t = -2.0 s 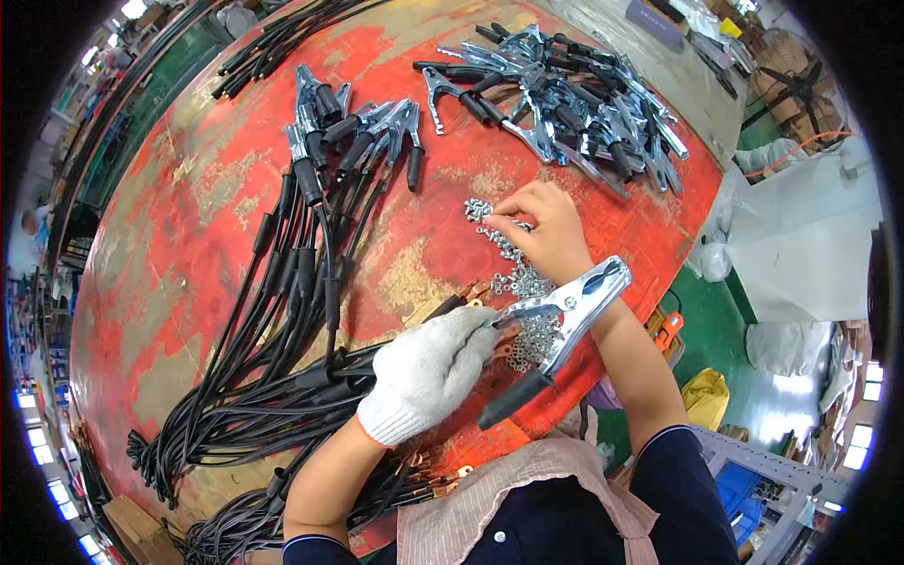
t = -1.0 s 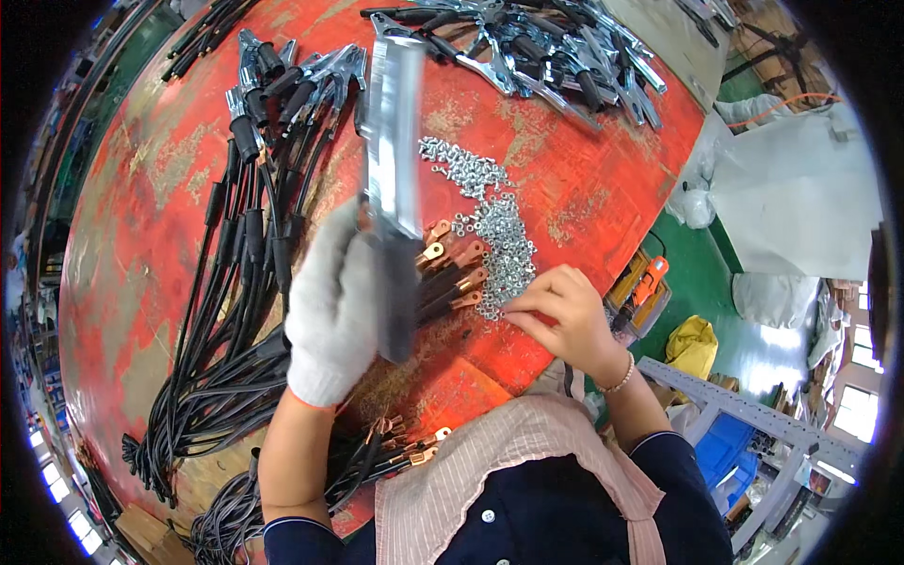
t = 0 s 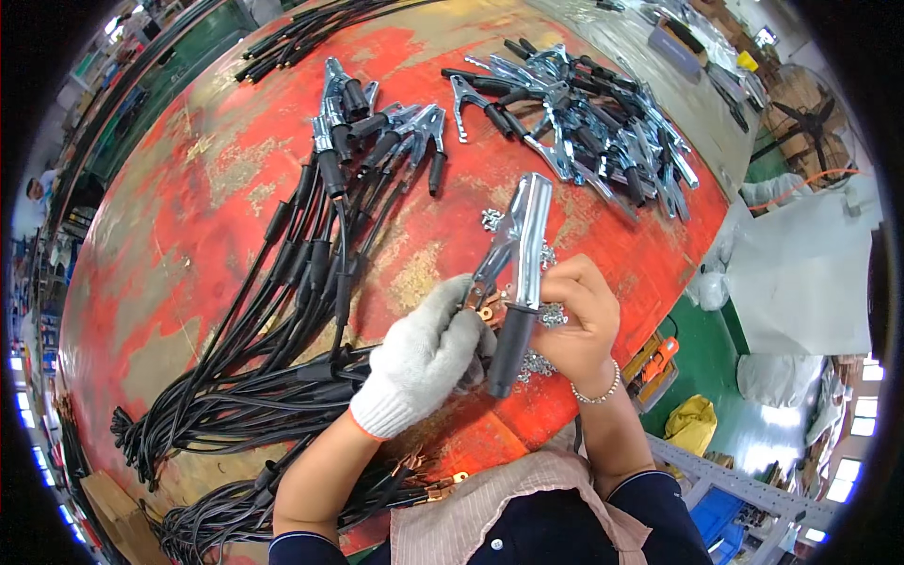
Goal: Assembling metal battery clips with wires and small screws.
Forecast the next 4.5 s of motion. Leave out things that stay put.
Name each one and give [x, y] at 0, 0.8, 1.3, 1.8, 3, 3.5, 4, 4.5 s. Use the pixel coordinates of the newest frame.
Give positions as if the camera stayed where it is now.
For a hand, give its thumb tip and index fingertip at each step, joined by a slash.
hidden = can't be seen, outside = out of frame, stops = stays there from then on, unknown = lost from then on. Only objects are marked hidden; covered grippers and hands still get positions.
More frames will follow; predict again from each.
metal battery clamp with black grip: [520, 261] [512, 263] [519, 262] [525, 261] [362, 112] stops
metal battery clamp with black grip: [468, 96] [468, 96] [468, 96] [468, 96] [465, 104] [501, 82] [612, 274] [603, 322]
black cable with copper lug: [297, 395] [300, 394] [294, 391] [295, 389] [283, 288] [283, 288] hidden hidden
black cable with copper lug: hidden hidden hidden hidden hidden [311, 381] [315, 384] [323, 402]
left hand: [468, 317]/[472, 285] [465, 319]/[469, 289] [468, 317]/[472, 287] [468, 319]/[475, 286] [339, 172]/[316, 147] [396, 338]/[396, 327] [446, 296]/[431, 290] [495, 346]/[468, 343]
right hand: [509, 312]/[520, 292] [483, 307]/[488, 289] [481, 303]/[498, 291] [492, 320]/[500, 301] [449, 106]/[466, 88] [505, 38]/[498, 54] [639, 262]/[612, 238] [627, 332]/[607, 282]

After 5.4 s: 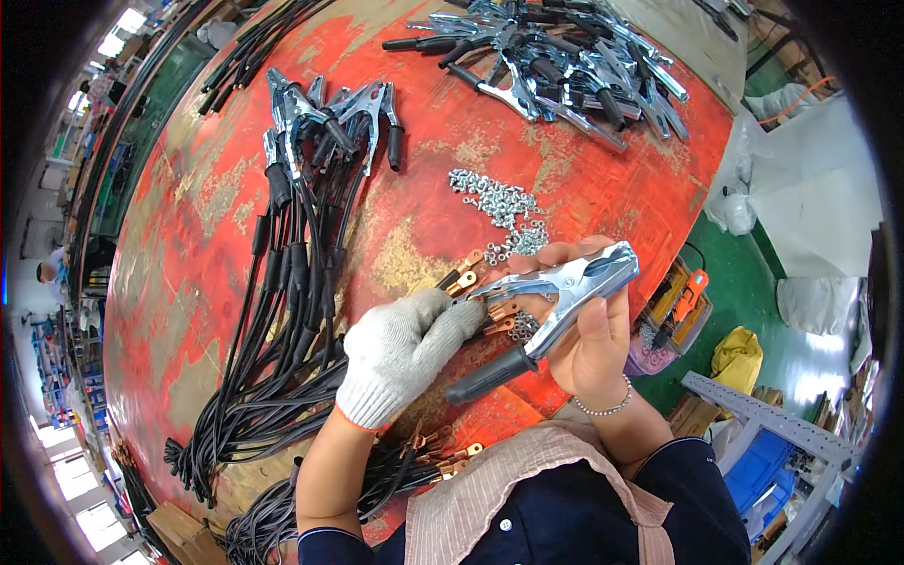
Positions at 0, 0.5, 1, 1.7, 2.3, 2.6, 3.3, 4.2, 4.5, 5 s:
metal battery clamp with black grip: [568, 290] [569, 274] [528, 243] [557, 271] [546, 261] [399, 202] [494, 224] [486, 225] [495, 221] [497, 222]
left hand: [474, 309]/[454, 333] [470, 310]/[472, 290] [461, 298]/[468, 284] [476, 312]/[479, 296] [458, 303]/[464, 252] [407, 256]/[423, 235] [443, 292]/[446, 253] [442, 294]/[438, 255] [446, 294]/[446, 257] [447, 295]/[447, 258]
right hand: [597, 308]/[579, 238] [617, 278]/[564, 219] [454, 179]/[457, 172] [492, 263]/[490, 266] [550, 305]/[547, 282] [542, 355]/[545, 346] [531, 290]/[540, 276] [452, 283]/[452, 262] [460, 277]/[462, 258] [457, 284]/[462, 265]

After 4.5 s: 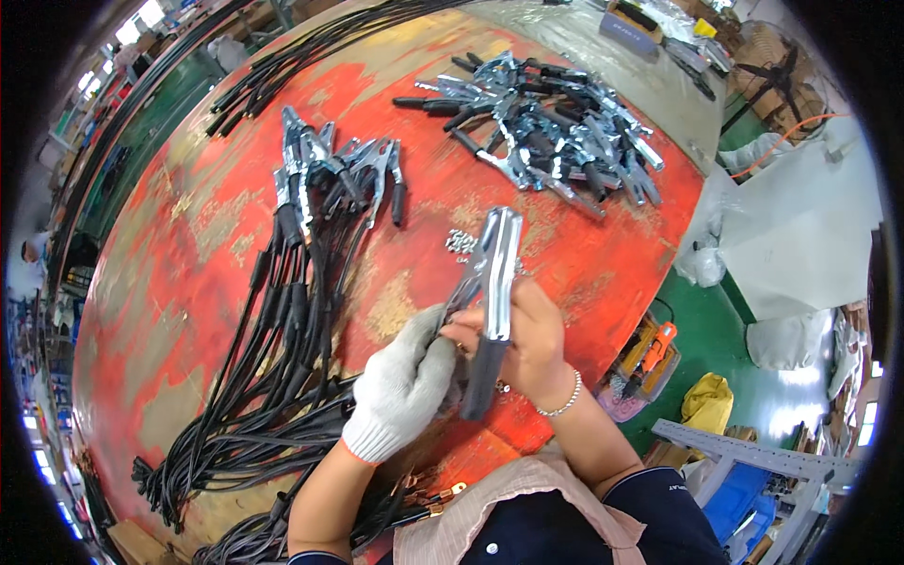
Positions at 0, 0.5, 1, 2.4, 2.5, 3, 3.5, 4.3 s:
metal battery clamp with black grip: [493, 282] [495, 283] [494, 280] [318, 165] stops
metal battery clamp with black grip: hidden hidden hidden [602, 124] [617, 110] [604, 262] [573, 337] [552, 366]
black cable with copper lug: [299, 428] [297, 430] [298, 430] [279, 366] [279, 366] hidden hidden hidden
black cable with copper lug: hidden hidden hidden [315, 405] [315, 408] [308, 415] [316, 438] [322, 433]
left hand: [444, 344]/[443, 311] [444, 345]/[444, 312] [439, 343]/[438, 310] [415, 350]/[409, 336] [421, 348]/[413, 335] [414, 342]/[405, 323] [459, 391]/[447, 382] [473, 381]/[447, 387]
right hand: [456, 330]/[461, 313] [453, 335]/[461, 319] [465, 354]/[465, 329] [622, 130]/[627, 119] [638, 121]/[641, 110] [635, 270]/[607, 254] [592, 340]/[584, 303] [563, 383]/[562, 330]

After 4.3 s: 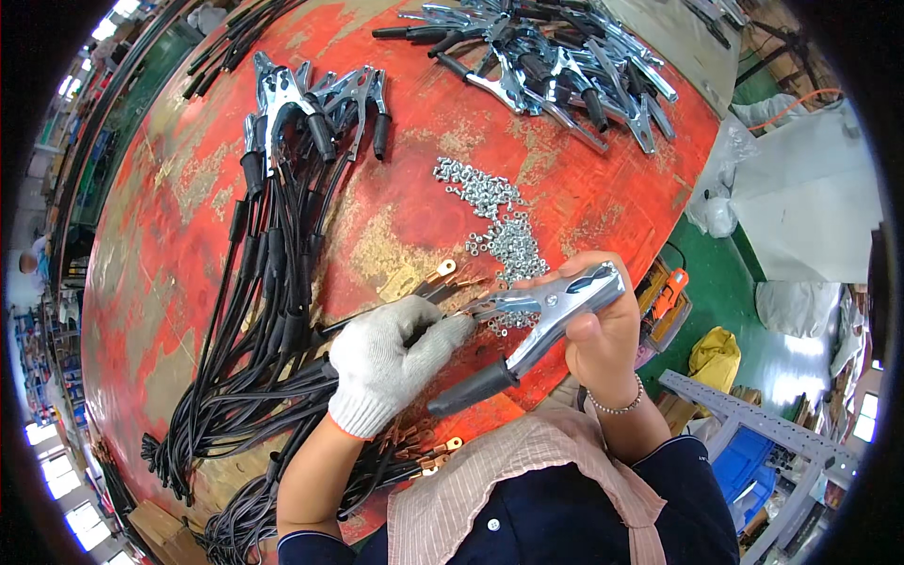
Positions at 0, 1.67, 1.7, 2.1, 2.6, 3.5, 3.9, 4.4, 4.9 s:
metal battery clamp with black grip: [554, 308] [559, 298] [559, 299] [568, 310] [442, 224] [474, 227] [480, 226] [491, 222] [488, 219]
black cable with copper lug: [299, 388] [293, 399] [294, 400] [300, 397] [282, 393] [287, 393] [287, 392] [270, 395] [269, 391]
left hand: [464, 324]/[437, 331] [469, 328]/[476, 311] [469, 328]/[476, 312] [464, 325]/[473, 288] [408, 278]/[416, 248] [426, 285]/[433, 255] [428, 290]/[431, 253] stops
right hand: [566, 329]/[566, 265] [487, 298]/[490, 296] [486, 301]/[490, 300] [520, 300]/[499, 301] [514, 339]/[514, 329] [507, 353]/[506, 342] [512, 345]/[516, 334] [457, 275]/[452, 255] [448, 278]/[442, 258]

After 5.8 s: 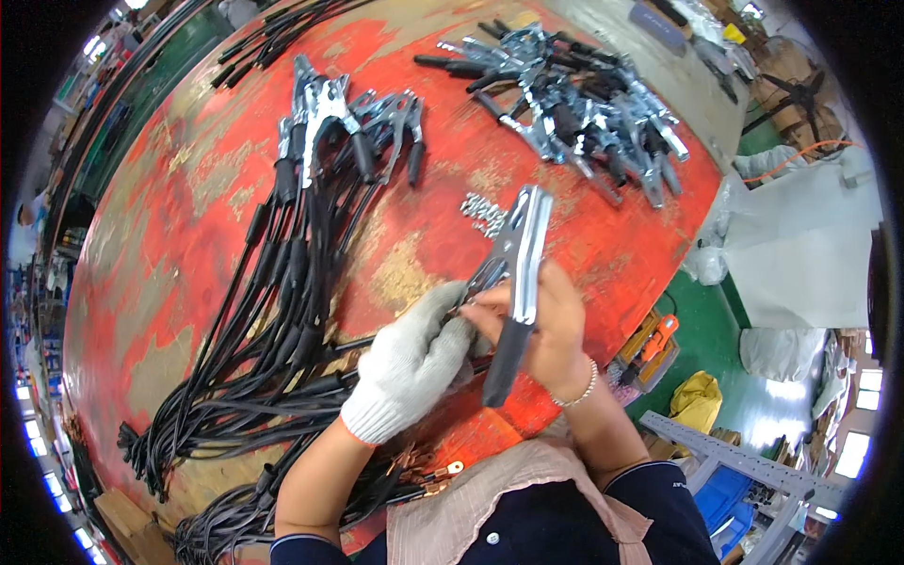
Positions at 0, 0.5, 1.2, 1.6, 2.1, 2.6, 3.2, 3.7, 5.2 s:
metal battery clamp with black grip: [518, 268] [514, 266] [518, 266] [449, 161] [389, 145] [398, 147] stops
metal battery clamp with black grip: [597, 130] [597, 130] [597, 130] [597, 130] [592, 120] [659, 216] [631, 279] [577, 292] [563, 328]
black cable with copper lug: [294, 407] [298, 411] [290, 406] [267, 352] [294, 352] [305, 358] stops
black cable with copper lug: hidden hidden hidden hidden hidden [313, 380] [300, 378] [307, 395] [318, 404]
left hand: [461, 326]/[464, 295] [460, 324]/[465, 292] [454, 325]/[460, 292] [385, 239]/[384, 192] [354, 218]/[355, 187] [402, 331]/[405, 314] [431, 313]/[427, 307] [448, 342]/[442, 324] [490, 337]/[457, 342]
right hand: [472, 313]/[482, 293] [490, 327]/[489, 309] [494, 329]/[485, 302] [586, 179]/[600, 150] [573, 100]/[576, 101] [688, 200]/[667, 195] [664, 274]/[643, 246] [615, 291]/[594, 255] [591, 330]/[589, 282]

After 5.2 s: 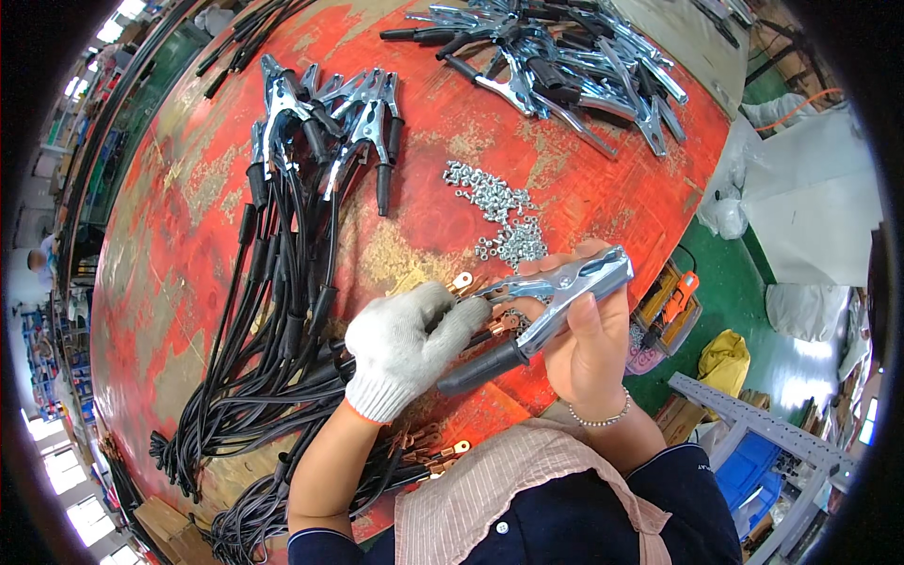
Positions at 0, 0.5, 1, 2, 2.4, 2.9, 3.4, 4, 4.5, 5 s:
metal battery clamp with black grip: [558, 297] [483, 244] [539, 272] [414, 218] [466, 222] [497, 213] [500, 212] [501, 217] stops
black cable with copper lug: [311, 393] [301, 396] [302, 397] [291, 393] stops
left hand: [479, 311]/[448, 318] [431, 280]/[445, 268] [461, 306]/[467, 291] [414, 267]/[424, 242] [429, 274]/[436, 243] [444, 284]/[449, 248] stops
right hand: [578, 299]/[578, 244] [494, 242]/[493, 225] [478, 246]/[484, 241] [499, 265]/[499, 254] [495, 257]/[502, 252] [465, 270]/[464, 250] [456, 274]/[460, 256] [494, 295]/[462, 264] [476, 286]/[452, 265] [455, 279]/[457, 256]

